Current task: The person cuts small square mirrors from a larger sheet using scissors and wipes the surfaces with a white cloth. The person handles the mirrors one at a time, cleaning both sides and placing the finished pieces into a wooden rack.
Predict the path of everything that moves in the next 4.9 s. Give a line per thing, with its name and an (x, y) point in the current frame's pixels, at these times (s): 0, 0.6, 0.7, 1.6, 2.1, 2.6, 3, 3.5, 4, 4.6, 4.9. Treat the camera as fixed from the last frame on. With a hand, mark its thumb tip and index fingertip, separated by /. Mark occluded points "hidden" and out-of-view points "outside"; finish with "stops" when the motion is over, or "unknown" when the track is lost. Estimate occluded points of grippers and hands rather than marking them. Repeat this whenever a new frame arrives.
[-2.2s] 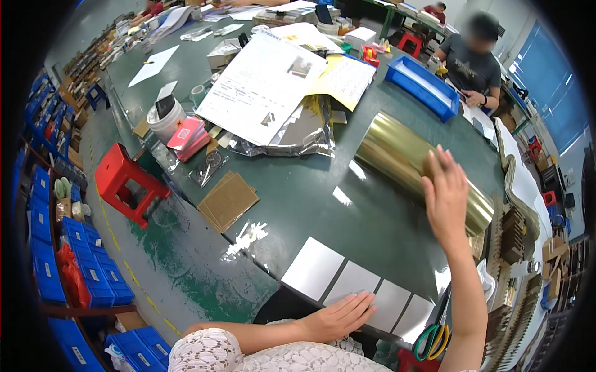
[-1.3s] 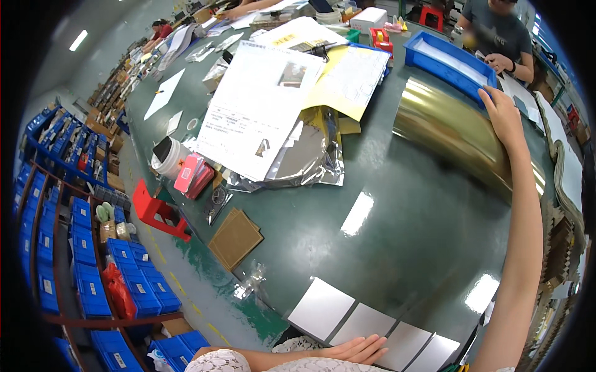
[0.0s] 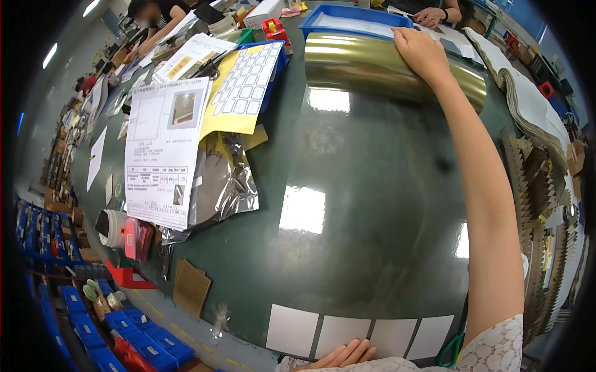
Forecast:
gold film roll: (396, 70) (394, 69) (394, 69) (395, 81) stops
gold mirror with silver back: hidden hidden hidden hidden hidden hidden hidden hidden hidden (554, 185) (447, 358)
left hand: (363, 369)/(369, 346) (356, 369)/(365, 346) (356, 367)/(366, 344) (354, 370)/(362, 348) (354, 371)/(363, 359) (323, 312)/(324, 301) (305, 294)/(312, 295) (303, 320)/(294, 309) outside/(373, 369) outside/(365, 358) (370, 351)/(405, 338)
right hand: (399, 34)/(397, 32) (405, 24)/(410, 29) (407, 22)/(412, 27) (405, 56)/(410, 48) (439, 72)/(443, 49) (428, 357)/(445, 355) (374, 347)/(397, 327) outside/(399, 361) (534, 209)/(568, 183) (542, 196)/(569, 168) (426, 361)/(463, 334)

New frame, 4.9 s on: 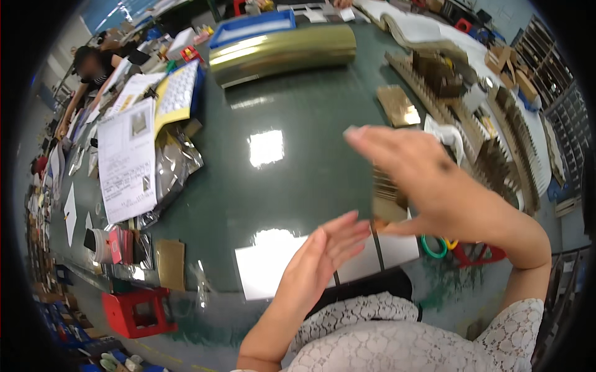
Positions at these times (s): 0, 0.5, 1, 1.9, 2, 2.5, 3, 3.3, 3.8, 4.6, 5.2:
gold mirror with silver back: (387, 191) (358, 244) (378, 252) (357, 237) (355, 242) (354, 254) (393, 275) (391, 274) (386, 266) (379, 264) (355, 254)
white cloth wad: (413, 153) (413, 153) (413, 153) (413, 153) (413, 153) (425, 157) (422, 154) (429, 155) (439, 187) (390, 230) (440, 173)
left hand: (317, 225)/(355, 217) (299, 229)/(351, 220) (331, 235)/(372, 231) (324, 256)/(340, 231) (317, 254)/(335, 232) (308, 254)/(333, 237) (354, 266)/(377, 256) (356, 269)/(374, 255) (349, 265)/(370, 252) (340, 266)/(361, 251) (311, 265)/(336, 245)
right hand: (386, 222)/(354, 136) (393, 277)/(380, 188) (397, 286)/(392, 213) (419, 203)/(427, 158) (428, 174)/(430, 144) (430, 150)/(431, 147) (427, 140)/(438, 140) (429, 138)/(439, 136) (441, 183)/(437, 164) (406, 234)/(400, 222) (447, 171)/(448, 165)

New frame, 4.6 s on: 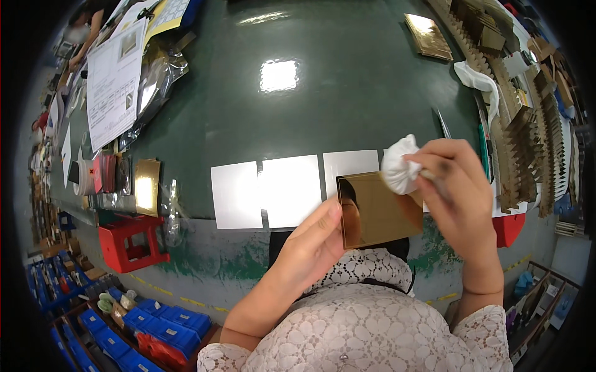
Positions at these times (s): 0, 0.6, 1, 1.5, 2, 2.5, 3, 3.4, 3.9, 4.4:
gold mirror with silver back: (380, 209) (353, 189) (347, 182) (352, 191) (359, 187) (349, 202) (355, 196) (358, 189) (270, 185) (225, 171)
white cloth wad: (402, 166) (470, 120) (466, 117) stops
left hand: (331, 201)/(361, 187) (294, 193)/(330, 172) (286, 189)/(322, 167) (295, 184)/(337, 166) (304, 176)/(353, 163) (304, 191)/(368, 157) (314, 184)/(367, 157) (314, 178)/(371, 155) (217, 190)/(285, 143) (167, 203)/(223, 126)
right hand: (423, 176)/(418, 157) (479, 121)/(481, 114) (481, 121)/(486, 105) (378, 225)/(359, 139) (378, 223)/(370, 134) (371, 231)/(389, 123) (365, 229)/(388, 125) (378, 228)/(422, 121) (442, 189)/(471, 154) (440, 196)/(470, 165)

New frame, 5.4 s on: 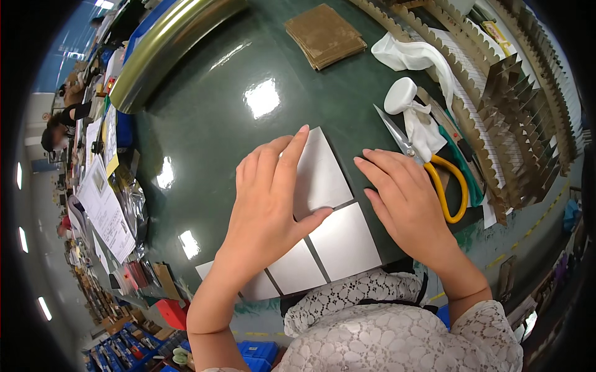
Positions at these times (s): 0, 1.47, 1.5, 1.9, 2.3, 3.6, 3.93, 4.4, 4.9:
gold mirror with silver back: hidden hidden hidden hidden hidden outside (247, 262) (264, 257) (270, 253)
left hand: (319, 210)/(307, 130) (321, 208)/(308, 129) (321, 208)/(308, 129) (322, 209)/(310, 129) (294, 202)/(284, 135) (237, 283)/(226, 270) (279, 291)/(251, 256) (250, 280)/(253, 248) (250, 278)/(255, 245)
right hand: (375, 194)/(365, 162) (379, 198)/(356, 176) (379, 198)/(356, 176) (379, 193)/(354, 178) (378, 191)/(348, 180) outside (278, 294)/(207, 180) (311, 264)/(304, 195) (329, 244)/(315, 197)

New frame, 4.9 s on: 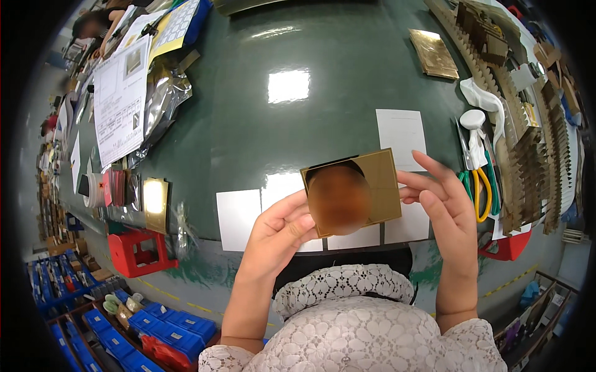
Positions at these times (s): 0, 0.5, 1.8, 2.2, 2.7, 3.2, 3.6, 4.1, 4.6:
gold mirror with silver back: (351, 193) (371, 258) (349, 229) (347, 225) (324, 228) (340, 170) (348, 145) stops
left hand: (309, 218)/(321, 186) (323, 274)/(338, 245) (303, 243)/(320, 219) (304, 240)/(321, 214) (282, 241)/(338, 200) (334, 229)/(320, 122) (330, 184)/(358, 108) stops
right hand: (425, 193)/(417, 155) (444, 249)/(437, 221) (414, 228)/(407, 196) (407, 233)/(403, 196) (364, 277)/(376, 203) (448, 182)/(468, 146) (448, 179)/(461, 147) unknown

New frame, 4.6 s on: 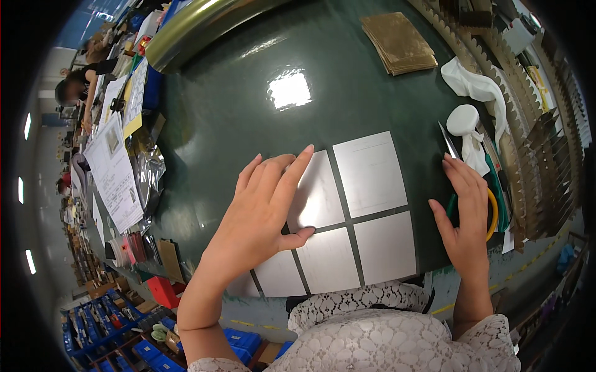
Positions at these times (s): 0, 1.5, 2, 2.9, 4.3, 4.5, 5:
gold mirror with silver back: hidden hidden hidden hidden (481, 2) outside (418, 280)
left hand: (304, 231)/(310, 150) (303, 229)/(315, 148) (302, 227)/(317, 150) (327, 237)/(318, 182) (258, 259)/(257, 246) (284, 270)/(276, 252) (388, 318)/(404, 283)

